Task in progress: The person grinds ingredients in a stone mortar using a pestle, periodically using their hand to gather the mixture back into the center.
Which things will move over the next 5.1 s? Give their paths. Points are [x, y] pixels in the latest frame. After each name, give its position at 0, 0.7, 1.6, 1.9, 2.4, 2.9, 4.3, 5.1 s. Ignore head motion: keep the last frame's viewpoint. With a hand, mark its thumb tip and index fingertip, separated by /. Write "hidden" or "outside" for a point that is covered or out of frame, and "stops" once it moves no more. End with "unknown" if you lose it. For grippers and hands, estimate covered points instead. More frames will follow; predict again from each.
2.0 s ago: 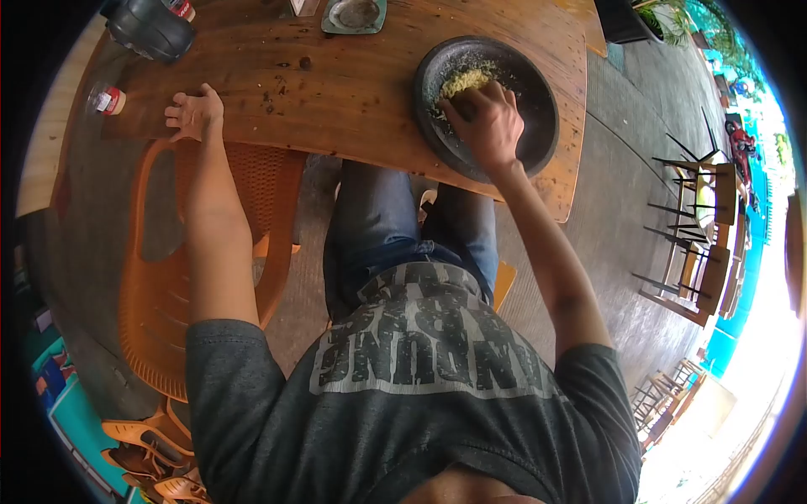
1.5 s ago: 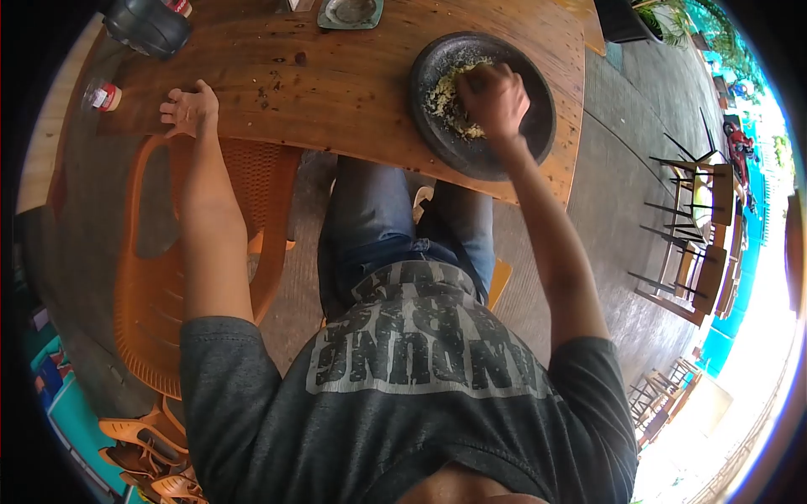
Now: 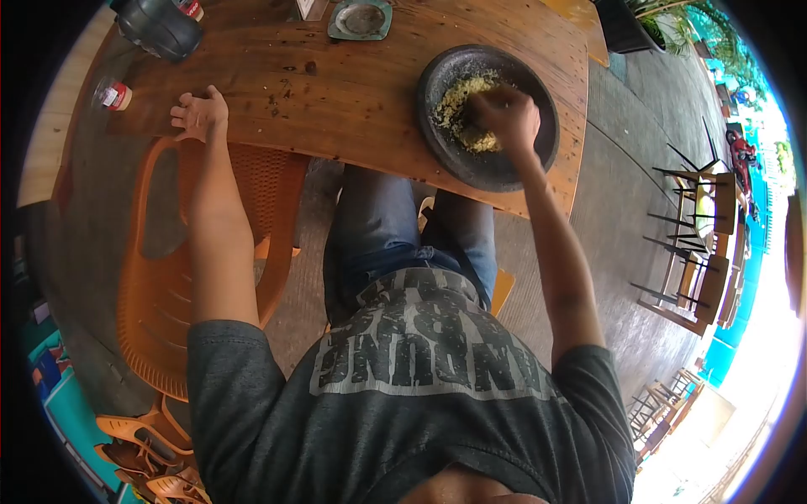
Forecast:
dark stone pestle: [479, 108] [481, 108] [475, 102] [468, 119] [481, 101] [470, 123] [453, 89] [459, 94]
right hand: [475, 98]/[484, 96] [472, 102]/[481, 105] [462, 97]/[473, 95] [452, 112]/[465, 111] [473, 92]/[482, 97] [458, 115]/[466, 113] [449, 87]/[452, 87] [444, 90]/[453, 86]

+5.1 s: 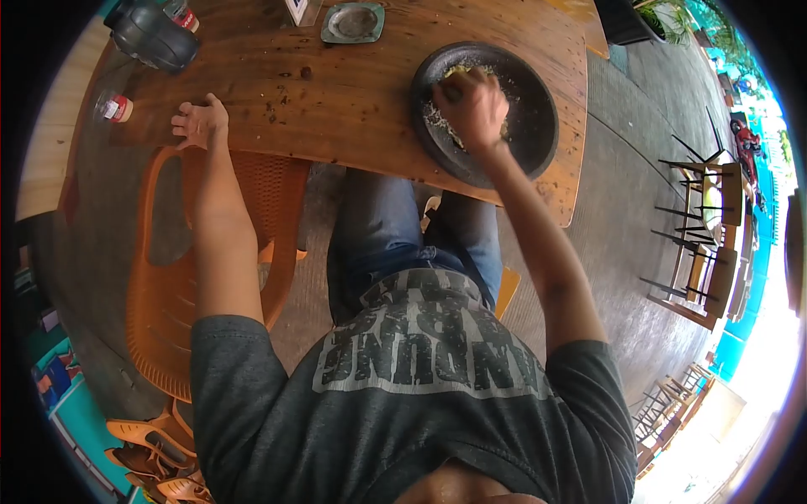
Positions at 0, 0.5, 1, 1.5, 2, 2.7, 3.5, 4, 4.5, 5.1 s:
dark stone pestle: [453, 92] [449, 88] [450, 93] [446, 86] [451, 81] [462, 80] [474, 95] [482, 79] [458, 104] [489, 68]
right hand: [438, 89]/[446, 84] [442, 83]/[447, 81] [436, 88]/[446, 82] [438, 84]/[444, 84] [436, 77]/[446, 72] [450, 84]/[457, 84] [460, 87]/[472, 86] [470, 72]/[481, 74] [447, 99]/[454, 90] [476, 50]/[484, 55]

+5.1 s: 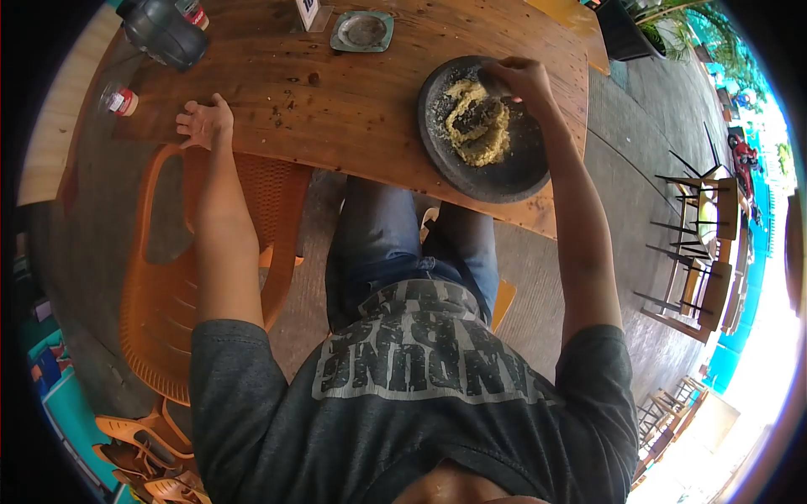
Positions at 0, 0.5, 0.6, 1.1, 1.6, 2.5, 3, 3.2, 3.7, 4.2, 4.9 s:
dark stone pestle: [494, 83] [480, 85] [475, 100] [478, 99] [480, 93] [464, 115] [482, 96] [461, 115] [470, 87] [450, 119] [463, 123]
right hand: [482, 65]/[490, 70] [474, 80]/[480, 76] [467, 96]/[473, 91] [468, 91]/[476, 87] [469, 91]/[478, 89] [452, 114]/[458, 107] [467, 94]/[472, 92] [448, 111]/[456, 106] [455, 88]/[464, 87] [437, 112]/[444, 105] [453, 118]/[460, 112]

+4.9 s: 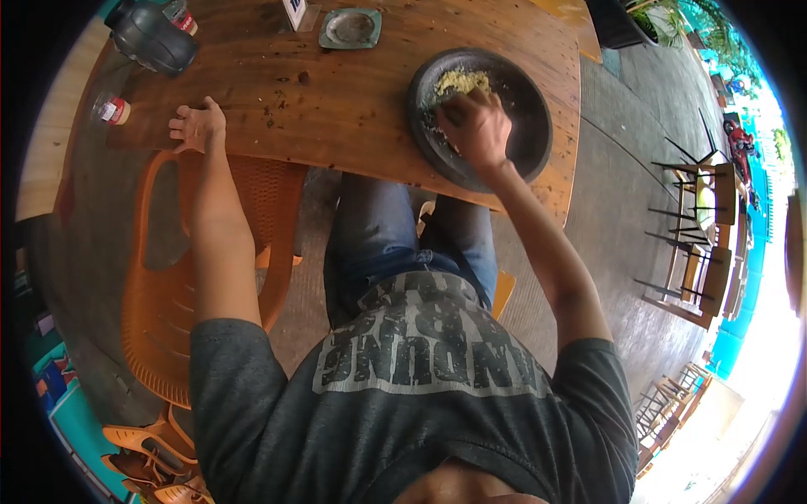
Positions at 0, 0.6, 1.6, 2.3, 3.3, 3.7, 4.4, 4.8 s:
dark stone pestle: [454, 115] [505, 99] [478, 69] [454, 91] [462, 102] [459, 103] [467, 98] [484, 82]
right hand: [443, 110]/[451, 104] [501, 87]/[509, 85] [466, 59]/[477, 57] [445, 92]/[450, 85] [449, 95]/[460, 90] [449, 98]/[460, 97] [461, 91]/[468, 91] [476, 70]/[485, 70]

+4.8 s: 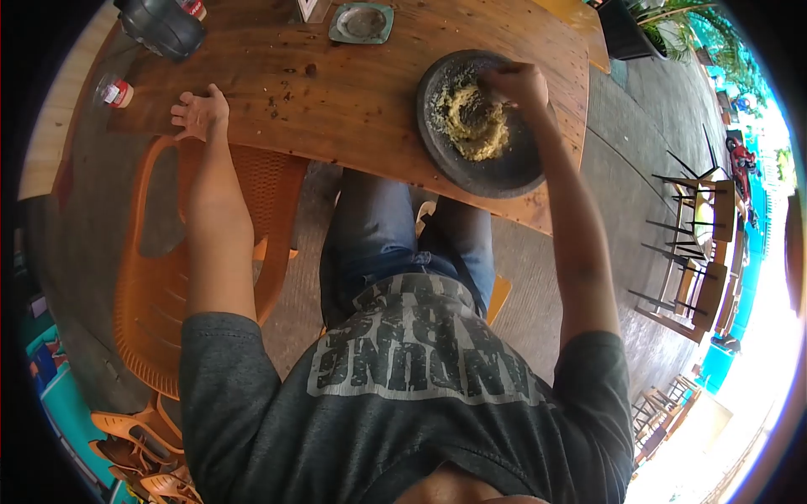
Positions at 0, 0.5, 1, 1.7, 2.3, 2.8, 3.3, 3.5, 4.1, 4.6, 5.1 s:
dark stone pestle: [493, 86] [476, 94] [472, 88] [485, 85] [474, 101] [476, 95] [446, 109] [463, 87] [469, 77] [449, 101] [472, 82]
right hand: [486, 74]/[495, 73] [465, 84]/[473, 80] [459, 83]/[469, 76] [479, 73]/[484, 74] [466, 92]/[473, 89] [471, 87]/[473, 89] [438, 99]/[446, 95] [456, 82]/[462, 84] [457, 74]/[463, 74] [437, 95]/[445, 89] [464, 79]/[469, 79]

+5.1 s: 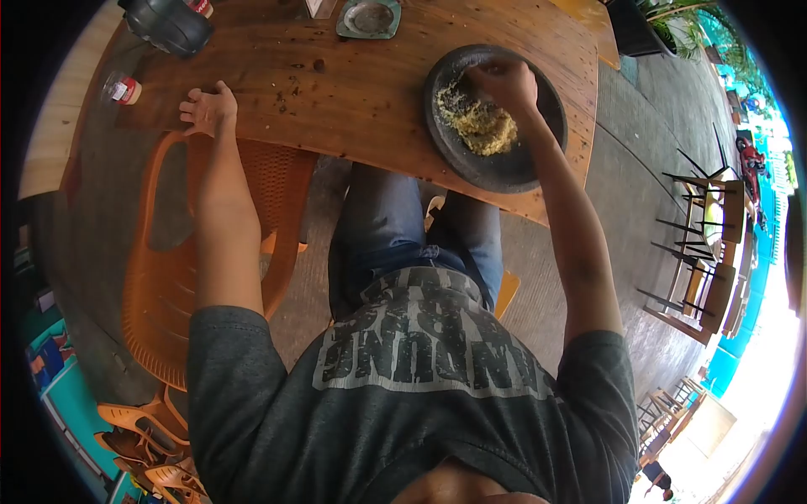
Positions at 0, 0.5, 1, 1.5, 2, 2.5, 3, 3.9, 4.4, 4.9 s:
dark stone pestle: [480, 77] [461, 112] [477, 84] [456, 108] [501, 88] [501, 104] [493, 95] [481, 95] [489, 82] [485, 99]
left hand: [219, 84]/[198, 99] [219, 82]/[199, 97] [220, 83]/[198, 97] [219, 82]/[200, 97] [199, 103]/[177, 115] [293, 173]/[289, 181] [288, 170]/[284, 182] stops
right hand: [472, 74]/[477, 74] [448, 105]/[457, 103] [465, 81]/[472, 77] [444, 99]/[455, 95] [500, 70]/[501, 74] [505, 88]/[511, 89] [494, 83]/[502, 82] [469, 91]/[481, 87] [480, 75]/[488, 73] [483, 91]/[491, 88]

